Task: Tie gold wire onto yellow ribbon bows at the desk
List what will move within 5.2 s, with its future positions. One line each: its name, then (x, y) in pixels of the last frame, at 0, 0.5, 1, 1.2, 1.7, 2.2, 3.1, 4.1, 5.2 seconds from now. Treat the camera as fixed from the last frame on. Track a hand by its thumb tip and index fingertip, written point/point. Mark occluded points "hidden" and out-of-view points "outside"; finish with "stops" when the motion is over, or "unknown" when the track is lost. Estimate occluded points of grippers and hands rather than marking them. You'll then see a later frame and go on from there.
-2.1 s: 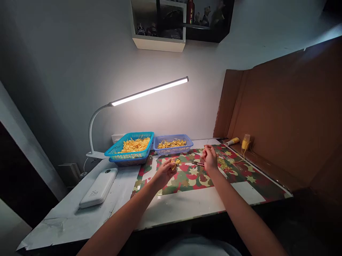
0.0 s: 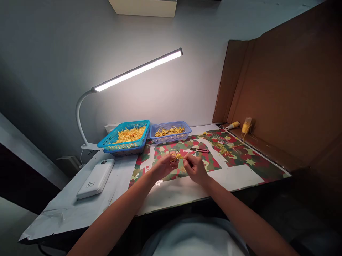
left hand: (177, 157)/(172, 158) (177, 157)/(175, 159) (178, 158)/(176, 159) (178, 157)/(176, 159) (177, 158)/(176, 161) (176, 157)/(174, 159) (178, 157)/(174, 160) (181, 161)/(178, 166) (183, 163)/(177, 167)
right hand: (184, 161)/(187, 167) (183, 159)/(181, 162) (182, 160)/(180, 163) (181, 160)/(180, 163) (180, 161)/(180, 164) (181, 161)/(180, 163) (183, 159)/(183, 162) (183, 161)/(189, 161) (179, 161)/(189, 157)

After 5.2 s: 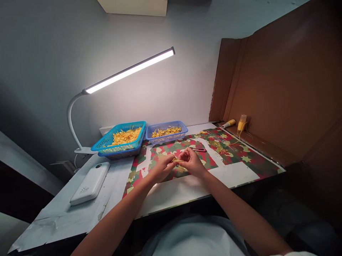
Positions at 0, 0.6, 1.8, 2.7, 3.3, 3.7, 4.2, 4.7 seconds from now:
left hand: (179, 163)/(173, 167) (171, 156)/(169, 161) (172, 155)/(170, 160) stops
right hand: (175, 161)/(185, 157) (186, 154)/(189, 164) (180, 157)/(178, 163) stops

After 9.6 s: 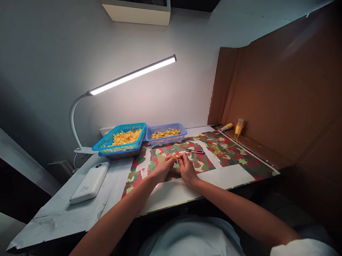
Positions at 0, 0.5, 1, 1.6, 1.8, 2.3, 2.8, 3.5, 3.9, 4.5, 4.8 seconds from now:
needle with thin gold thread: hidden hidden hidden hidden hidden (184, 145) (200, 133) (208, 131) (217, 124) (213, 125) (207, 141)
right hand: (180, 159)/(179, 160) (181, 158)/(181, 157) (177, 160)/(177, 167) (177, 158)/(175, 154) (178, 156)/(175, 157) (195, 137)/(192, 139) (211, 118)/(209, 119) (221, 113)/(220, 116) (233, 107)/(233, 112) (226, 113)/(226, 116) (224, 137)/(222, 142)

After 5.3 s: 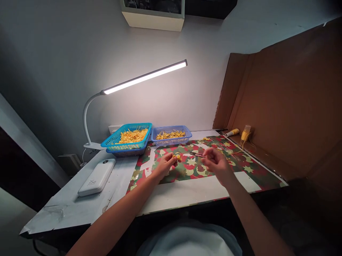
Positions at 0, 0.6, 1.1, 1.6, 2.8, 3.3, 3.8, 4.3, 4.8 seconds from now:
yellow ribbon bow with gold loop and bell: (177, 157) (178, 159) (176, 158) (177, 160) (177, 164) (177, 162) (177, 157) stops
needle with thin gold thread: (200, 157) (203, 155) (205, 153) (209, 150) (194, 141) (189, 148) (185, 154) (182, 158) (182, 160)
left hand: (178, 157)/(176, 162) (180, 159)/(176, 164) (177, 159)/(169, 162) (177, 161)/(172, 163) (181, 161)/(182, 161) (179, 160)/(181, 161) (178, 155)/(181, 156) stops
right hand: (201, 158)/(204, 158) (183, 161)/(181, 165) (217, 141)/(217, 147) (228, 127)/(224, 135) (201, 120)/(203, 122) unknown

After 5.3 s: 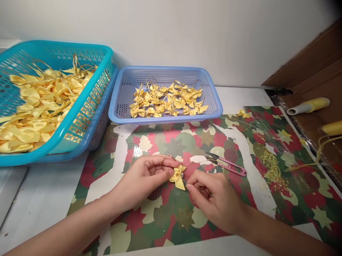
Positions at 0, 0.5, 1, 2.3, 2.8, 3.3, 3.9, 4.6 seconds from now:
yellow ribbon bow with gold loop and bell: (178, 176) (178, 175) (179, 174) (182, 172) (183, 171) stops
left hand: (178, 171)/(181, 168) (178, 171)/(182, 167) (179, 171)/(183, 167) (178, 178)/(174, 184) (175, 172)/(174, 181) (176, 171)/(176, 181) (178, 176)/(179, 181) (175, 176)/(177, 179)
right hand: (191, 188)/(195, 197) (193, 188)/(197, 197) (191, 186)/(195, 196) (188, 184)/(190, 192) (189, 184)/(190, 192) (189, 182)/(190, 191) (188, 179)/(190, 189) (185, 180)/(188, 185)

